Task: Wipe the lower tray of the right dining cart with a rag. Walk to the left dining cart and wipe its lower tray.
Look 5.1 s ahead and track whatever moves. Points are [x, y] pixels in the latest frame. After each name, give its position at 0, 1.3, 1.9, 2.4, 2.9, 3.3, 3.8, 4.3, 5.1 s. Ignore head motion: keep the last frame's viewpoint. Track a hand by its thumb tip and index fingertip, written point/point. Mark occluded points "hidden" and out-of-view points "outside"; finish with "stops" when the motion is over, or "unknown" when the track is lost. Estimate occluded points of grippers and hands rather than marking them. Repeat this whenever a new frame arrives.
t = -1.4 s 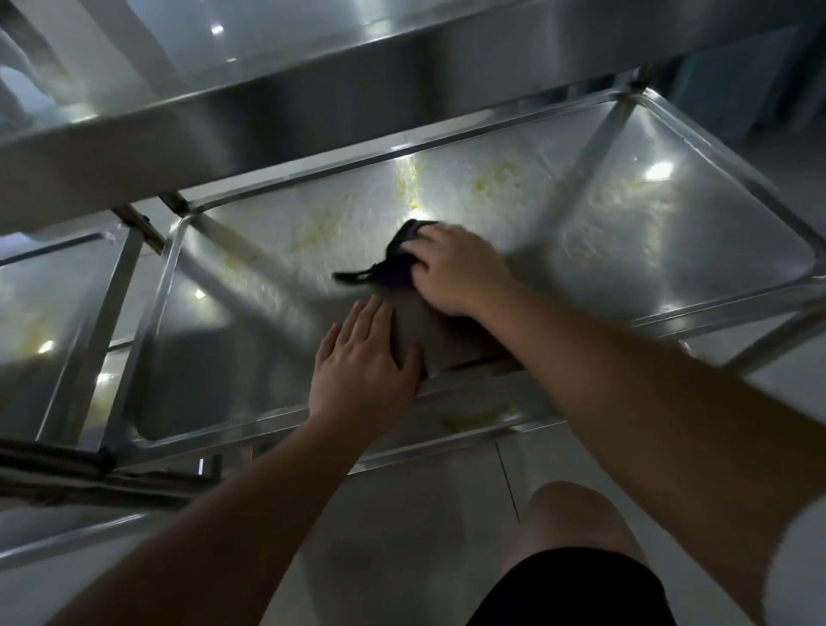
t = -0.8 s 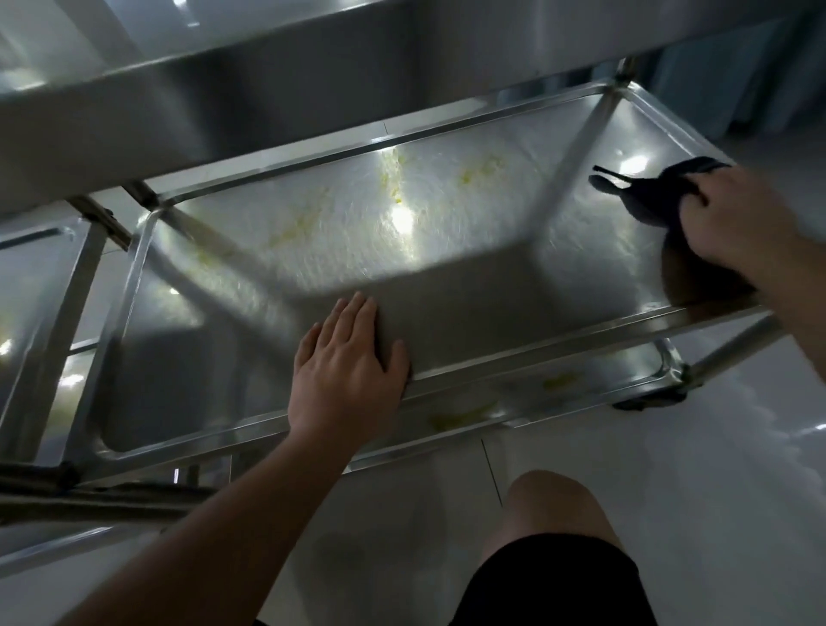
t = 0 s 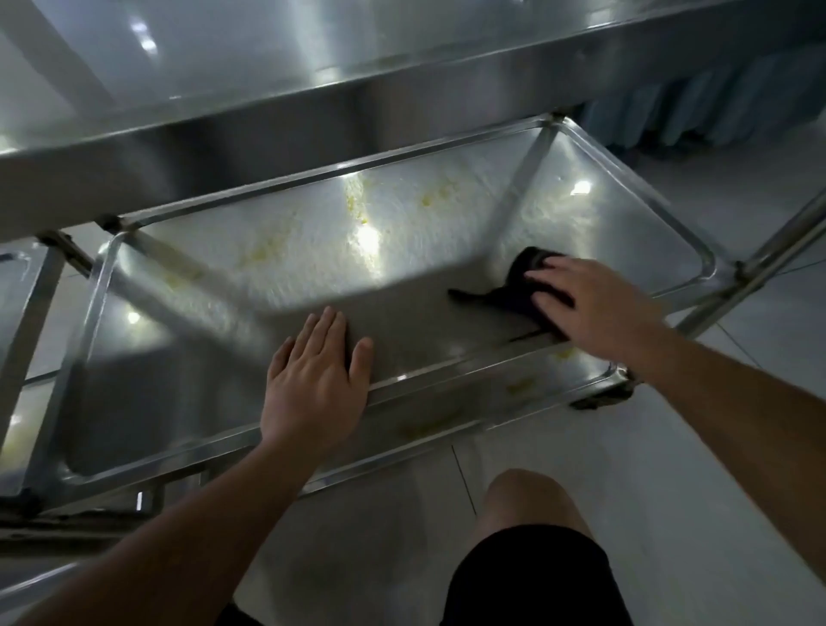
dark purple rag: [529, 287] [282, 324] [236, 401] [257, 516] hidden hidden hidden hidden hidden
left hand: [361, 337]/[336, 308] [168, 407]/[153, 390] [159, 414]/[144, 382] [138, 481]/[145, 447] unknown
right hand: [536, 296]/[530, 275] [280, 335]/[285, 311] [228, 443]/[243, 396] [257, 507]/[296, 481] unknown

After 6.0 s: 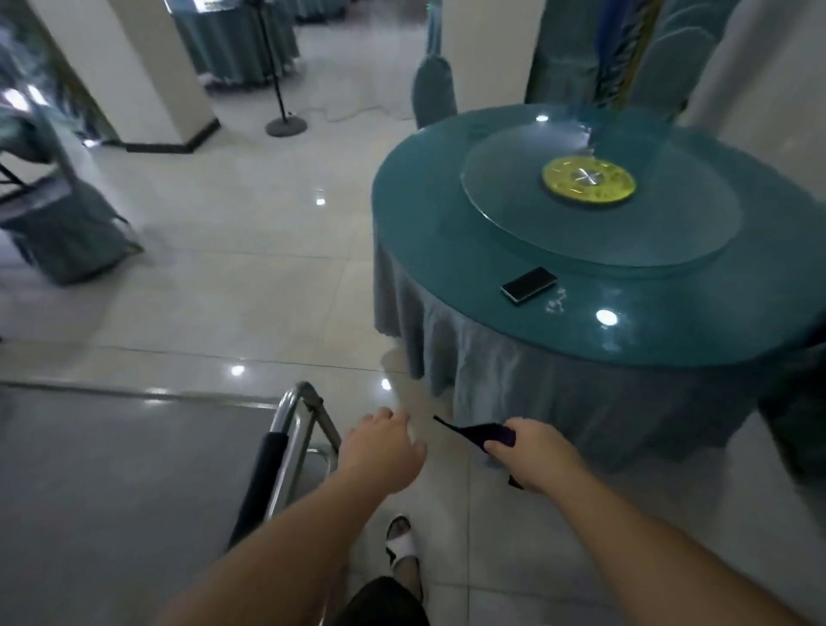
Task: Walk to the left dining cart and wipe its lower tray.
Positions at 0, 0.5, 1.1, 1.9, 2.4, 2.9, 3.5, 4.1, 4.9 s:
dark purple rag: [493, 436] [443, 284] [355, 211] [162, 229] [99, 272] [202, 314] [278, 387] [323, 464] [172, 490]
left hand: [422, 437]/[405, 419] [386, 292]/[377, 287] [307, 240]/[293, 246] [143, 266]/[136, 283] [137, 298]/[137, 322] [259, 315]/[269, 335] [322, 384]/[336, 402] [327, 452]/[332, 455] [327, 449]/[334, 449]
right hand: [484, 441]/[502, 453] [438, 286]/[450, 293] [354, 214]/[364, 215] [162, 230]/[172, 228] [101, 270]/[105, 269] [206, 311]/[203, 311] [282, 384]/[279, 389] [326, 453]/[328, 473] [184, 482]/[165, 498]

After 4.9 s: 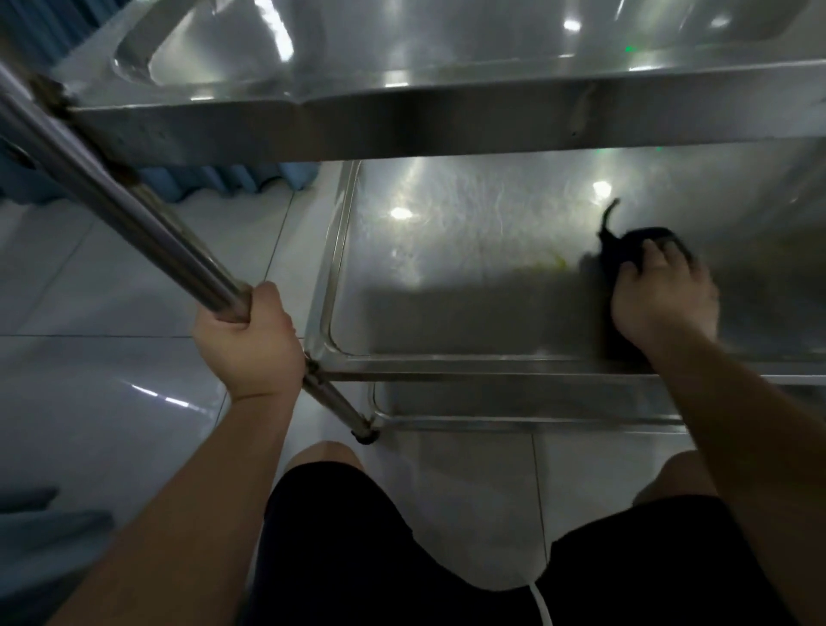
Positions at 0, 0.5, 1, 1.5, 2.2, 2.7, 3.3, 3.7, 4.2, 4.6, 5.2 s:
dark purple rag: [641, 253] [405, 278] [403, 206] [366, 211] [502, 300] [618, 295] outside outside [695, 208] outside [743, 199]
left hand: [266, 285]/[258, 299] [272, 295]/[262, 303] [268, 296]/[258, 304] [270, 293]/[257, 305] [265, 292]/[265, 299] [539, 395]/[531, 362] [603, 318]/[564, 286] [583, 324]/[544, 289] stops
right hand: [628, 267]/[647, 247] [412, 296]/[400, 267] [403, 217]/[408, 205] [369, 222]/[369, 209] [510, 319]/[502, 291] [627, 316]/[621, 285] outside outside [707, 221]/[683, 201] [821, 201]/[812, 209] [754, 208]/[732, 188]

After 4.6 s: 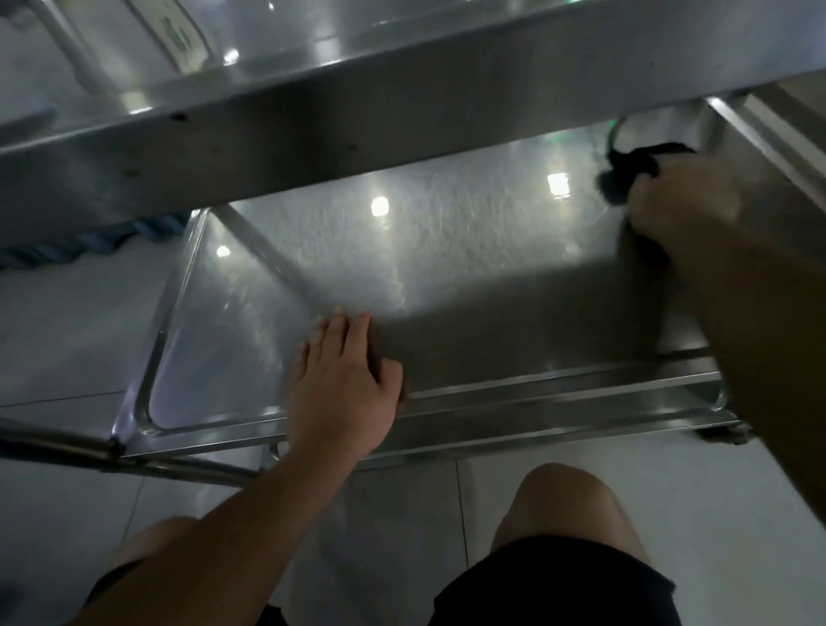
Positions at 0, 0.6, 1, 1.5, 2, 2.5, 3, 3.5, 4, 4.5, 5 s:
dark purple rag: [648, 168] [560, 192] [730, 243] [706, 285] [490, 316] [520, 320] [800, 252] [476, 388] [445, 488] [349, 438] [256, 450]
left hand: [383, 355]/[361, 313] [385, 355]/[361, 311] [389, 354]/[363, 314] [387, 353]/[362, 311] [387, 358]/[362, 313] [391, 360]/[363, 309] [392, 357]/[362, 308] [395, 382]/[387, 342] [360, 542]/[378, 499] [315, 515]/[320, 496] [260, 496]/[237, 474]
right hand: [637, 183]/[645, 190] [567, 200]/[553, 182] [726, 260]/[737, 234] [705, 299]/[721, 272] [489, 333]/[502, 303] [525, 335]/[531, 299] [793, 268]/outside [469, 405]/[490, 372] [431, 490]/[458, 485] [350, 435]/[373, 455] [251, 455]/[256, 444]

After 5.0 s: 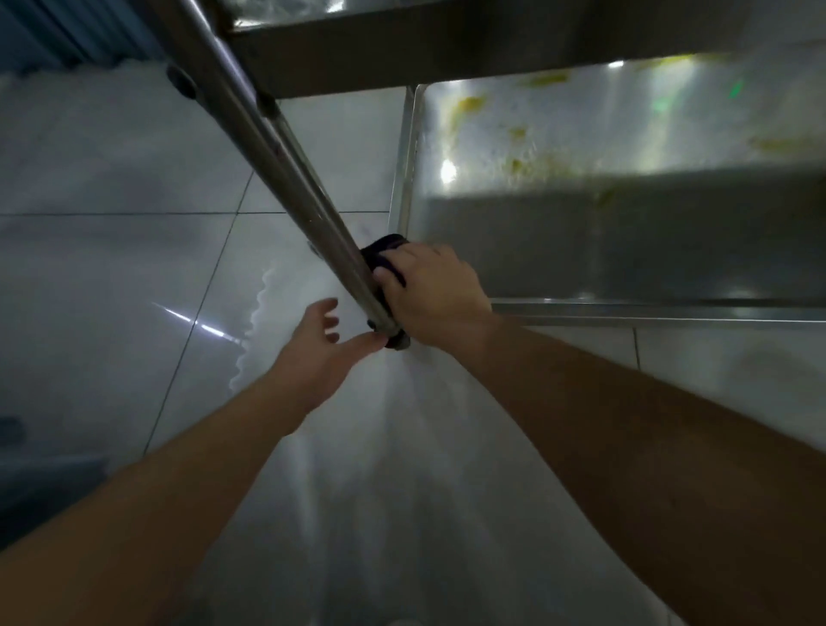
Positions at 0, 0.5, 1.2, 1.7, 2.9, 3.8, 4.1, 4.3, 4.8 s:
dark purple rag: [385, 262] [587, 242] [381, 228] [692, 144] [444, 277] [716, 266] outside outside outside
left hand: [387, 329]/[341, 301] [378, 253]/[375, 268] [377, 260]/[378, 272] [377, 268]/[377, 280] [372, 264]/[376, 271] [621, 332]/[616, 333] [704, 265]/[677, 227] [699, 266]/[669, 218] [705, 268]/[663, 225]
right hand: [382, 263]/[380, 259] [598, 261]/[602, 228] [396, 245]/[388, 223] [679, 155]/[712, 149] [458, 297]/[440, 274] [745, 284]/[712, 247] outside outside outside

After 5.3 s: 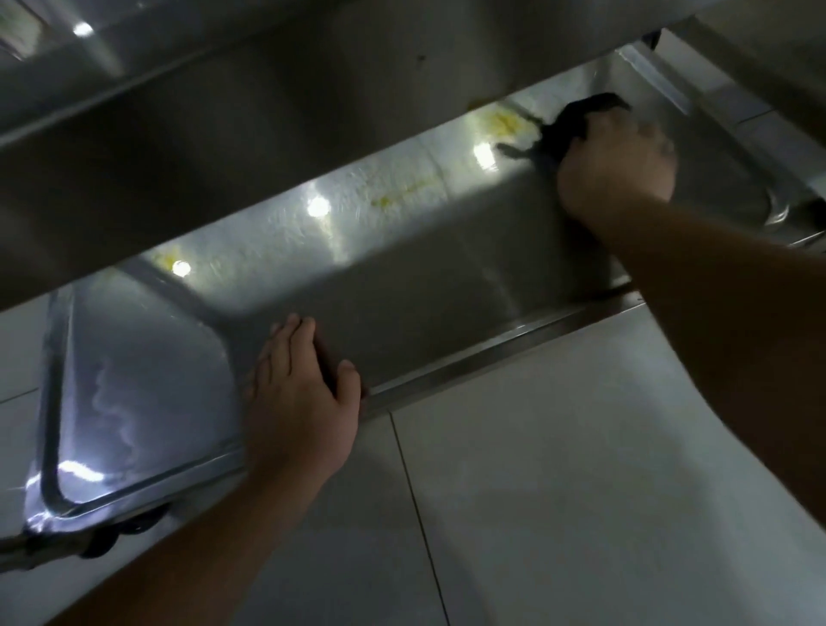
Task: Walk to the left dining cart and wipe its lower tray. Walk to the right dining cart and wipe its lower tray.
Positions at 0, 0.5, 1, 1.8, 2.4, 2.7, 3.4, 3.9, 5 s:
dark purple rag: [583, 127] [350, 249] [640, 122] [727, 142] [475, 308] [533, 271] [272, 392] [244, 449] hidden
left hand: [341, 361]/[305, 321] [337, 367]/[305, 324] [340, 366]/[307, 323] [340, 368]/[303, 322] [339, 365]/[302, 322] [329, 360]/[303, 319] [223, 441]/[221, 396] [208, 493]/[194, 435] unknown
right hand: [567, 149]/[595, 134] [368, 262]/[349, 242] [640, 141]/[646, 116] [717, 170]/[743, 125] [490, 329]/[485, 296] [534, 290]/[536, 264] [279, 430]/[267, 373] [268, 472]/[250, 440] unknown

